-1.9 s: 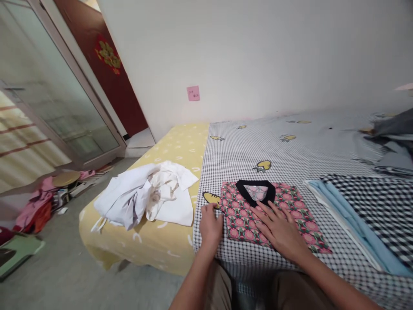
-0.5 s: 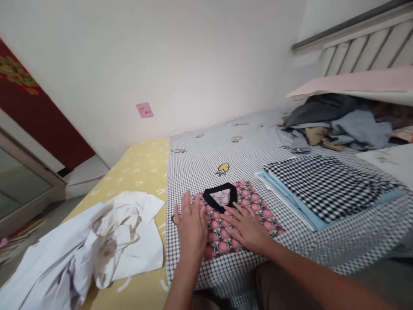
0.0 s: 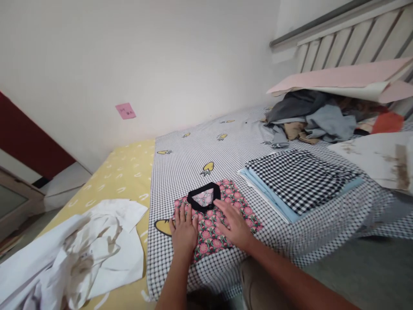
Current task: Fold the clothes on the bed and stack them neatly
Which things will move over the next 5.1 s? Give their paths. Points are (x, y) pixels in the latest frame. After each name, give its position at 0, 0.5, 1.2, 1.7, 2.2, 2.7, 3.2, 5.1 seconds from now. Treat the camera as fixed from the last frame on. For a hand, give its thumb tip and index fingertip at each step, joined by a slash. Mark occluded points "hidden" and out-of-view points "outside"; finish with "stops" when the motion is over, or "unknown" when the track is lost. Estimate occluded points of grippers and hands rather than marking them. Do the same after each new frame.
left hand: (194, 217)/(189, 205) (194, 212)/(201, 201) (197, 204)/(196, 203) (209, 219)/(207, 205) (208, 218)/(206, 204) (211, 217)/(207, 204) (212, 218)/(208, 206) unknown
right hand: (216, 222)/(210, 203) (209, 225)/(207, 211) (209, 224)/(207, 209) (213, 223)/(207, 207) (221, 199)/(218, 187) (227, 210)/(224, 197) stops

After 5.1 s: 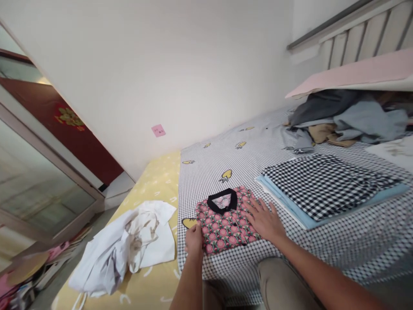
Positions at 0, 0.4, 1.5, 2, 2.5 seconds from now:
right hand: (246, 213)/(244, 202) (247, 213)/(244, 202) (287, 238)/(285, 232) (251, 256)/(246, 251) (252, 247)/(249, 239)

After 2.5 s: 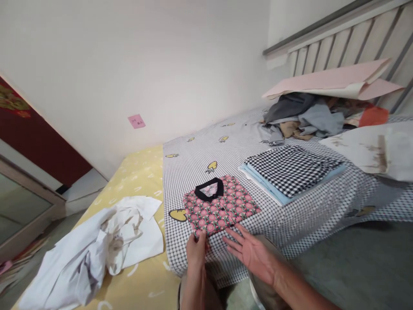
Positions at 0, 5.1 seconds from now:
white long-sleeved shirt: (68, 263) (86, 263)
left hand: (205, 227)/(202, 235) (56, 265)/(66, 261)

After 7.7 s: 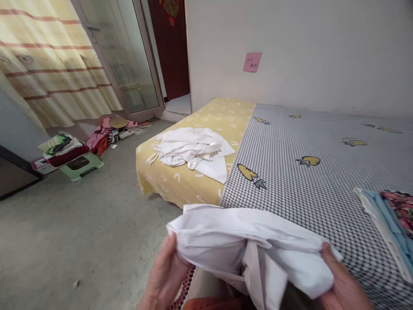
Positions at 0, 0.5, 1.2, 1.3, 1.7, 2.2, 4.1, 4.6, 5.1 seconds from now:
white long-sleeved shirt: (248, 250) (237, 257) (236, 241) (235, 233) (247, 215) (260, 195) (256, 204) (254, 201) (252, 198)
left hand: (178, 229)/(183, 220) (173, 232)/(172, 234) (195, 244)/(197, 242) unknown

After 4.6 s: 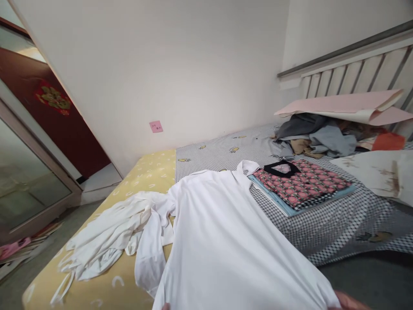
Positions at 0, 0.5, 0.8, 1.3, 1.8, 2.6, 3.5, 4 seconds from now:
white long-sleeved shirt: (221, 231) (218, 229) (218, 229) (218, 229) (207, 227) (213, 229) stops

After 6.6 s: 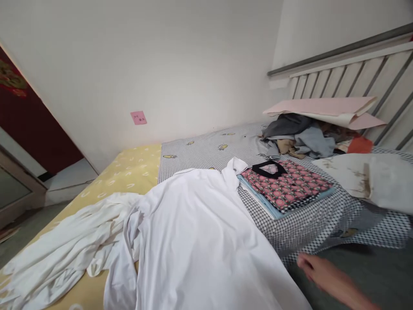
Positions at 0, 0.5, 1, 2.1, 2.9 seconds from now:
white long-sleeved shirt: (197, 237) (197, 237) (212, 234) (203, 230) (211, 239)

